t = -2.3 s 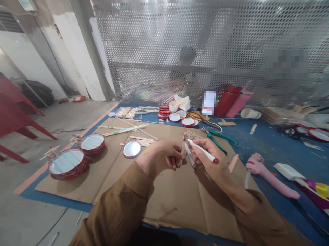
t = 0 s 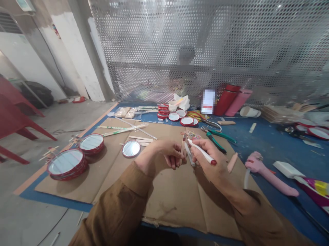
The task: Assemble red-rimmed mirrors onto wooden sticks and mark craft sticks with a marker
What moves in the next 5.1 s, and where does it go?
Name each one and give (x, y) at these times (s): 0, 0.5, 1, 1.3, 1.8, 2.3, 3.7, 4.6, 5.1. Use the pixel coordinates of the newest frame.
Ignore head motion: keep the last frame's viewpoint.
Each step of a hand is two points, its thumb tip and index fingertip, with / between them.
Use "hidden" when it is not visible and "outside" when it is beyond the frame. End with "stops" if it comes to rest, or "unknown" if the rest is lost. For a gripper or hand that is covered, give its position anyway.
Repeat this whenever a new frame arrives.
left hand: (187, 162)/(182, 162) (188, 162)/(182, 163) (188, 153)/(183, 158) (190, 149)/(183, 153) (188, 151)/(183, 150) (188, 153)/(183, 154) stops
right hand: (193, 146)/(191, 146) (191, 148)/(189, 146) (194, 147)/(190, 144) (195, 145)/(191, 142) (196, 146)/(191, 149) (196, 144)/(195, 149) (190, 146)/(187, 140) stops

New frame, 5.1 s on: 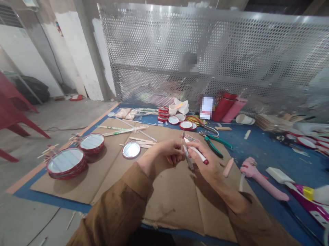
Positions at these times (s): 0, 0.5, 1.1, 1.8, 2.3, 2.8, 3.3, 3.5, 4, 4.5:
white marker with red end: (196, 151) (193, 157) (183, 166) stops
white marker with grey end: (188, 157) (188, 157) (188, 156) (197, 143) (211, 149) (189, 163) (190, 160) (193, 159) (193, 161) (197, 152)
left hand: (186, 155)/(183, 157) (180, 148)/(178, 157) (182, 150)/(179, 158) (182, 152)/(180, 158) (186, 152)/(180, 158) (184, 154)/(178, 159) (187, 151)/(178, 158) stops
right hand: (190, 149)/(185, 144) (190, 155)/(185, 156) (190, 156)/(184, 151) (198, 142)/(195, 136) (203, 139)/(202, 147) (181, 159)/(178, 161) (186, 156)/(185, 158) (193, 157)/(190, 159) (193, 158)/(188, 159) (189, 151)/(186, 147)

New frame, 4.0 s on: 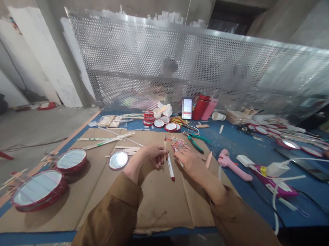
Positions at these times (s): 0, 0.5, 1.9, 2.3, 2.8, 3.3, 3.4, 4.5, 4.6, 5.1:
white marker with grey end: (179, 161) (182, 152) (176, 149) stops
right hand: (179, 158)/(175, 159) (174, 153)/(172, 149) (172, 145)/(171, 148) (171, 145)/(171, 147) (172, 145)/(172, 146) (171, 146)/(171, 149) stops

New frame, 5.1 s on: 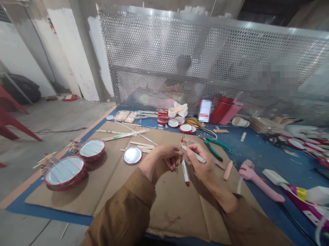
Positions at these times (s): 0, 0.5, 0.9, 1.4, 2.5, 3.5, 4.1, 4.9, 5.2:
left hand: (183, 156)/(181, 162) (186, 155)/(181, 163) (186, 155)/(181, 162) (188, 156)/(181, 162) (189, 156)/(180, 163) (188, 156)/(181, 163) (185, 156)/(180, 162) (190, 156)/(180, 162) (189, 156)/(180, 163)

